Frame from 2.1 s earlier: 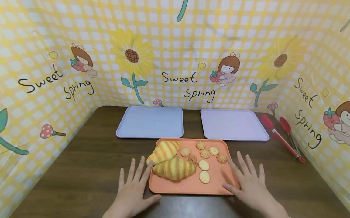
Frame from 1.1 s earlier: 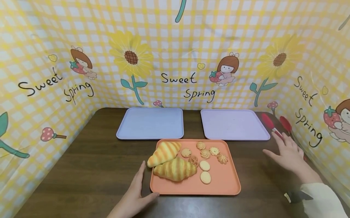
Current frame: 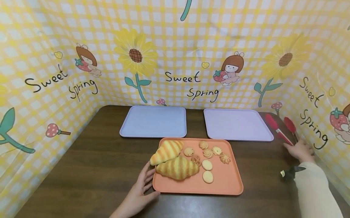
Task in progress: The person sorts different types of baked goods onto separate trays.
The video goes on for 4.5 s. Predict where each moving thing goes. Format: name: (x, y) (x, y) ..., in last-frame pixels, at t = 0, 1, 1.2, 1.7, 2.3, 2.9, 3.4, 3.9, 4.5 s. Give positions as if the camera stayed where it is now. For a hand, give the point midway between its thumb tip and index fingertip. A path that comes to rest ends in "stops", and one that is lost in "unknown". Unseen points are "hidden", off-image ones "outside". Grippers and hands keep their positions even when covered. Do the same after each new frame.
red-tipped metal tongs: (287, 134) (282, 132) (282, 131) (277, 122) (256, 119) (232, 133) (220, 150) (210, 166) (205, 167)
right hand: (285, 141) (282, 141) (284, 140) (278, 130) (260, 127) (237, 140) (225, 153) (216, 167) (212, 170)

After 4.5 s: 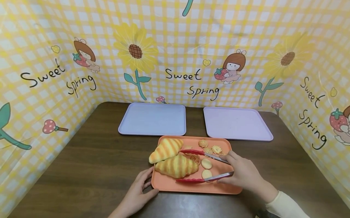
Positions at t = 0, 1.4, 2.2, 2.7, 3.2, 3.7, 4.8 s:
red-tipped metal tongs: (207, 167) (209, 168) (213, 160) (209, 150) (207, 140) (203, 128) (192, 114)
darker golden croissant: (177, 166) (179, 165) (181, 156) (180, 144) (177, 134) (176, 123) (174, 107)
right hand: (211, 169) (214, 172) (218, 166) (216, 155) (213, 146) (209, 135) (196, 120)

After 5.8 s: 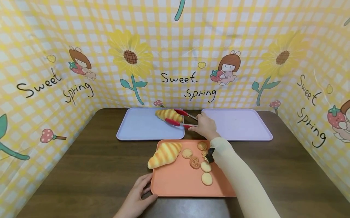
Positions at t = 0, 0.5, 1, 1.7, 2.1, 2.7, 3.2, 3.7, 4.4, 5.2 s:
red-tipped metal tongs: (184, 119) (184, 120) (185, 120) (188, 119) (188, 118) (188, 122) (190, 128) (192, 138) (193, 147) (188, 149)
right hand: (187, 124) (187, 126) (188, 126) (191, 125) (193, 124) (192, 128) (196, 134) (198, 142) (198, 148) (193, 149)

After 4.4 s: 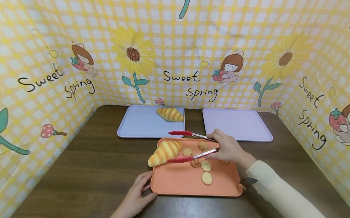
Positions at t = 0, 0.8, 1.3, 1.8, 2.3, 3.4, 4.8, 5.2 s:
red-tipped metal tongs: (194, 147) (189, 148) (188, 150) (187, 150) (187, 149) (186, 144) (171, 127) (168, 125)
pale orange-striped croissant: (165, 153) (165, 153) (165, 153) (165, 153) (165, 152) (163, 145) (152, 126) (150, 123)
right hand: (199, 147) (194, 148) (193, 150) (193, 151) (193, 152) (193, 146) (178, 131) (175, 130)

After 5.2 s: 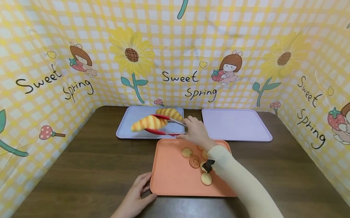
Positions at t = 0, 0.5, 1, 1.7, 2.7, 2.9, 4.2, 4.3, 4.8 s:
red-tipped metal tongs: (167, 126) (165, 125) (164, 125) (164, 127) (164, 127) (164, 127) (168, 124) (169, 124) (174, 127)

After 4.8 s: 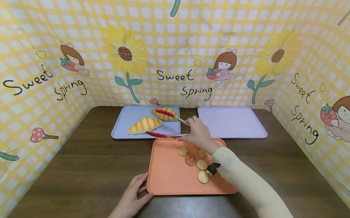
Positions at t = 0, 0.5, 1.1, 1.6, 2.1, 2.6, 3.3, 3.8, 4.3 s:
red-tipped metal tongs: (170, 127) (177, 133) (185, 143) (192, 151) (197, 154) (200, 156) stops
right hand: (176, 131) (183, 138) (192, 148) (200, 156) (204, 160) (206, 163) stops

